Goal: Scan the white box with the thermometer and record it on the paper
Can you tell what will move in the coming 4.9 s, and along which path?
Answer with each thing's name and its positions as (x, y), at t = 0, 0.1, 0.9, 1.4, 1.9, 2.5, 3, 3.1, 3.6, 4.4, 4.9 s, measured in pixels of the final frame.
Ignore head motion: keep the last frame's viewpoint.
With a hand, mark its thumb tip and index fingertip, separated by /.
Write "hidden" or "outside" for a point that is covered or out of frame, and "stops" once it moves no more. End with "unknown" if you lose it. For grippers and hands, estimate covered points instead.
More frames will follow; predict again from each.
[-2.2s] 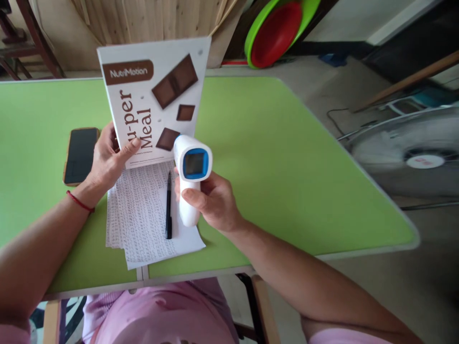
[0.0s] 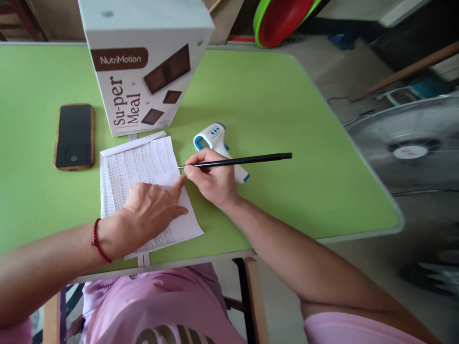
black pen: (237, 161) (235, 163) (224, 169) (225, 169) (225, 169) (229, 166) stops
left hand: (181, 209)/(180, 179) (181, 210)/(180, 180) (179, 208)/(172, 186) (178, 209)/(171, 184) (179, 209)/(171, 186) (179, 208)/(171, 185) (180, 208)/(172, 185) (178, 209)/(174, 185) (178, 210)/(173, 178) stops
right hand: (186, 167)/(190, 169) (185, 167)/(190, 172) (180, 168)/(183, 174) (180, 169)/(184, 175) (181, 168)/(184, 175) (183, 166)/(187, 173) (183, 167)/(187, 173) (185, 166)/(188, 172) (184, 165)/(188, 172) (184, 165)/(187, 172) (185, 161)/(186, 161)

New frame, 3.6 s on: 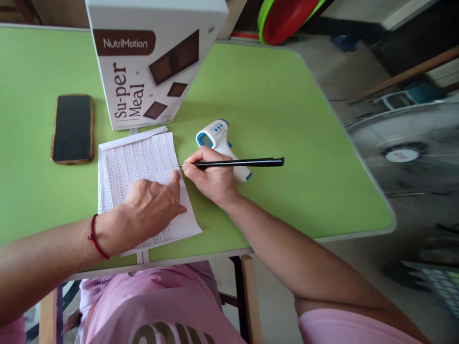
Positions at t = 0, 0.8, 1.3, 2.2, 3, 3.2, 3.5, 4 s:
white NutriMotion box: (152, 57) (152, 57) (152, 57) (152, 57) (152, 57) (152, 57) (152, 57) (143, 38)
black pen: (232, 162) (232, 163) (234, 164) (178, 195) (160, 189) stops
left hand: (178, 207)/(173, 174) (180, 209)/(173, 173) (178, 208)/(173, 175) (116, 153)/(117, 156) (137, 140)/(128, 141) (140, 96)/(124, 94) unknown
right hand: (186, 161)/(190, 169) (185, 162)/(189, 169) (187, 158)/(188, 158) (191, 168)/(182, 169) (178, 185)/(177, 182) (191, 166)/(210, 136) (207, 161)/(220, 158) (211, 160)/(193, 148)

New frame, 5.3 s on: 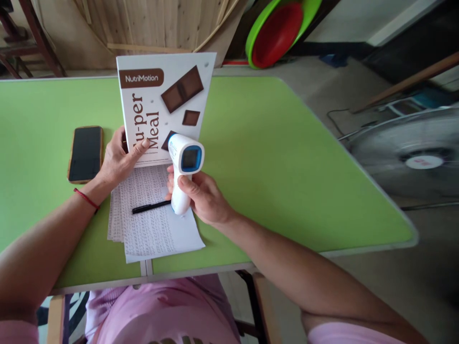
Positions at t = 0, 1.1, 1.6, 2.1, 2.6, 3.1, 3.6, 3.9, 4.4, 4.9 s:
white NutriMotion box: (164, 109) (165, 109) (141, 95) (145, 98) (150, 101) stops
white and blue infrared thermometer: (184, 169) (194, 169) (219, 159) (213, 145) (208, 155) (210, 159) stops
black pen: (156, 205) (156, 205) (156, 205) (156, 205) (156, 205) (163, 203) (239, 179) (234, 181) (222, 184) (216, 186)
paper sheet with handwriting: (158, 212) (158, 212) (158, 212) (158, 212) (158, 212) (158, 212) (158, 212) (157, 202) (156, 198) (156, 196)
left hand: (149, 143)/(142, 136) (153, 145)/(144, 135) (137, 138)/(120, 116) unknown
right hand: (178, 178)/(171, 177) (180, 185)/(182, 177) (198, 176)/(200, 165) (199, 161)/(209, 156) (201, 163)/(212, 155) (177, 200)/(176, 200) (200, 169)/(204, 168) (199, 167)/(195, 166) (189, 174)/(185, 179) (189, 173)/(182, 170)

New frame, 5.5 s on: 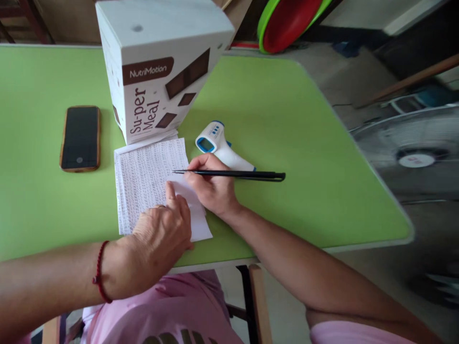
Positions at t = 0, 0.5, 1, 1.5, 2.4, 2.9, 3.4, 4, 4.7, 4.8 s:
black pen: (229, 174) (222, 179) (220, 180) (220, 181) (221, 179) (223, 178) stops
right hand: (186, 174)/(190, 174) (181, 177)/(185, 182) (179, 178)/(183, 182) (179, 179)/(184, 184) (181, 177)/(185, 183) (182, 176)/(186, 182) stops

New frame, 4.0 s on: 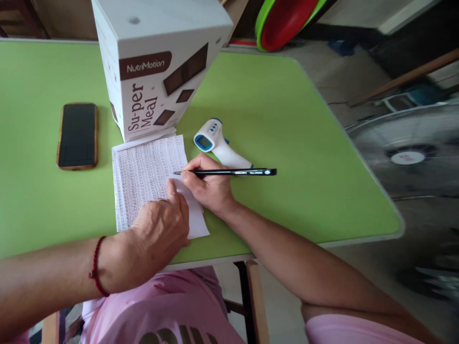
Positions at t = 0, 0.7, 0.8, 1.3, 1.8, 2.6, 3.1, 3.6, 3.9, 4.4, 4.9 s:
white NutriMotion box: (160, 67) (160, 67) (160, 67) (160, 67) (160, 67) (160, 67) (160, 56) (183, 65) (190, 73) stops
white and blue infrared thermometer: (220, 146) (220, 146) (220, 146) (220, 146) (220, 146) (220, 146) (219, 140) (210, 152) (202, 154) stops
black pen: (225, 172) (225, 173) (223, 173) (223, 173) (214, 181) (166, 200) stops
left hand: (184, 229)/(175, 202) (185, 230)/(175, 204) (186, 231)/(175, 204) (185, 229)/(176, 203) (177, 226)/(176, 200) (142, 143)/(121, 128) (142, 122)/(121, 90) (156, 119)/(151, 117) (158, 122)/(152, 120) stops
right hand: (184, 171)/(188, 177) (183, 172)/(187, 178) (183, 172)/(186, 178) (182, 172)/(187, 178) (194, 163)/(188, 154) (192, 175)/(180, 171) (212, 151)/(221, 141) (197, 171)/(190, 160) (190, 168)/(186, 167) stops

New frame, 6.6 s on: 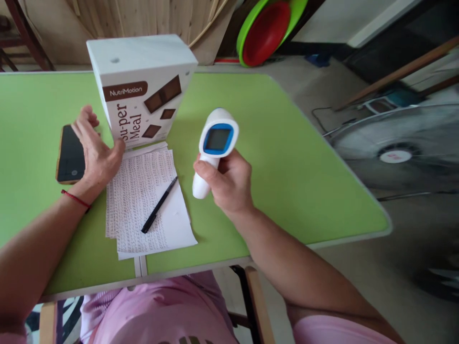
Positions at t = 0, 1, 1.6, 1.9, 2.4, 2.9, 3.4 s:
black pen: (160, 204) (154, 208) (223, 176) (217, 181) (210, 184) stops
right hand: (194, 163)/(202, 158) (170, 190)/(167, 192) (182, 176)/(185, 174) (179, 182)/(184, 184) (174, 183)/(181, 189) stops

